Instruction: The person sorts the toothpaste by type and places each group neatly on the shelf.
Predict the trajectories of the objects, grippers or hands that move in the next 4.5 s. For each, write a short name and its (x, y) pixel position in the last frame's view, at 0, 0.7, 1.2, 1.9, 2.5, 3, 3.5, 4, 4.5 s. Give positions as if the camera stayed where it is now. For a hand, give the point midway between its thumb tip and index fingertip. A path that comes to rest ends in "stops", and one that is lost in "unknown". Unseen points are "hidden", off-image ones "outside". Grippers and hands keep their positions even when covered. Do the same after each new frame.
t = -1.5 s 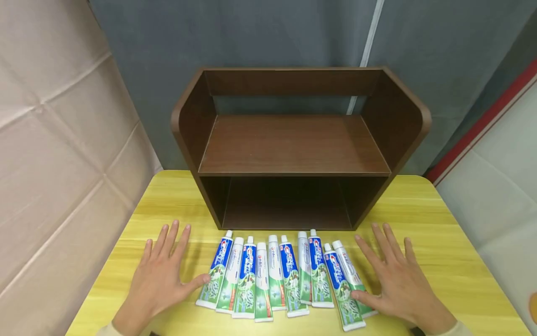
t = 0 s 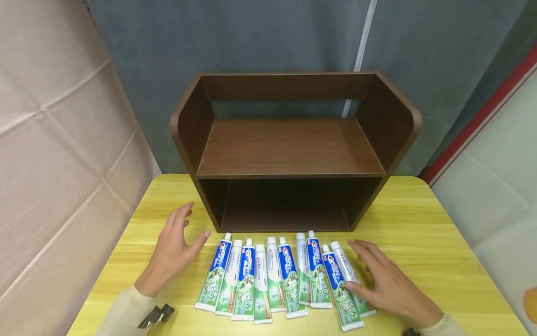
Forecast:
white and green toothpaste tube: (350, 279) (350, 279) (350, 281) (350, 282) (350, 281) (350, 282) (349, 283) (351, 278) (346, 261)
left hand: (197, 219) (207, 204) (208, 201) stops
right hand: (348, 265) (343, 268) (344, 272) (340, 278) (342, 281) (345, 289) (347, 298) (354, 292) (349, 274)

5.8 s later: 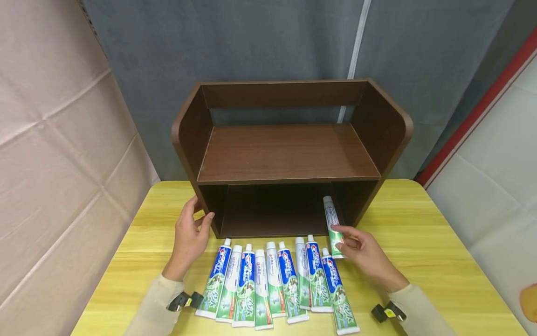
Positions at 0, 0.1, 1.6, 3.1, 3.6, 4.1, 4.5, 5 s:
white and green toothpaste tube: (333, 227) (332, 224) (326, 208) stops
right hand: (335, 239) (334, 234) (326, 218) (330, 223) (329, 228) (331, 234) (331, 241) (330, 250)

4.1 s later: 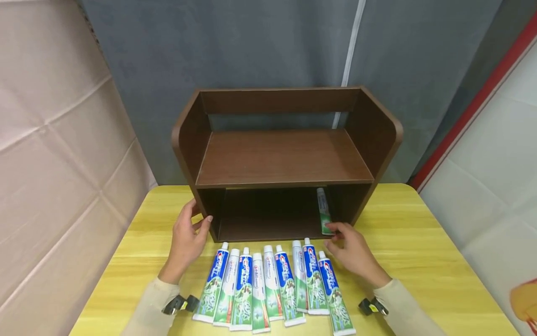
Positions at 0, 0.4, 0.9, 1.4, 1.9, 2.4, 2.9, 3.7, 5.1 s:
blue and green Crest toothpaste tube: (333, 294) (333, 294) (333, 294) (333, 294) (333, 294) (333, 293) (333, 292) (330, 287) (312, 270)
right hand: (327, 237) (327, 243) (327, 252) (326, 262) (325, 275) (322, 273) (322, 270) (318, 264) (302, 246)

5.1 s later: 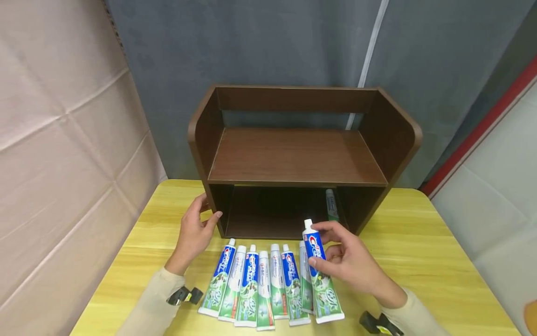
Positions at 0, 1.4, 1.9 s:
blue and green Crest toothpaste tube: (320, 273) (297, 238) (286, 211)
right hand: (311, 247) (294, 212) (283, 187)

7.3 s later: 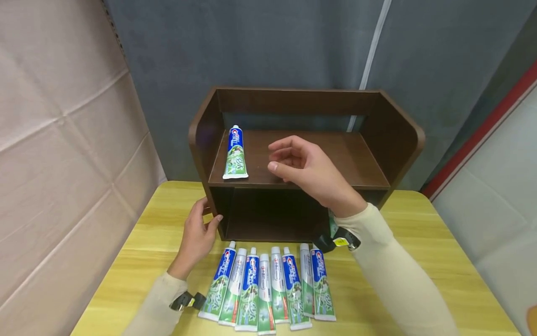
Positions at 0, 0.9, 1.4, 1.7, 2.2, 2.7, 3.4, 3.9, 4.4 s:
right hand: (269, 158) (298, 184) (313, 200) (319, 207) (331, 221) (326, 237) (327, 249) (327, 261) (321, 264)

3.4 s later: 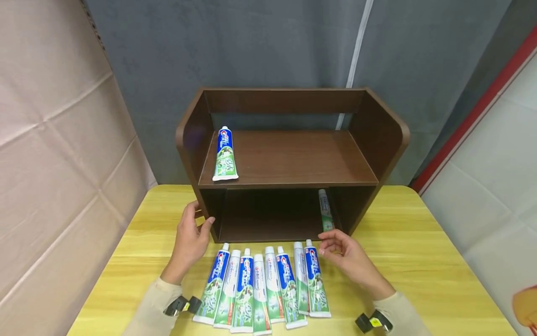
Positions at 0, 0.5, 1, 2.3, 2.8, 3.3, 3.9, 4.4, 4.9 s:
right hand: (320, 247) (320, 258) (315, 261) (308, 264) (306, 268) (305, 272) (304, 269) (304, 266) (304, 263)

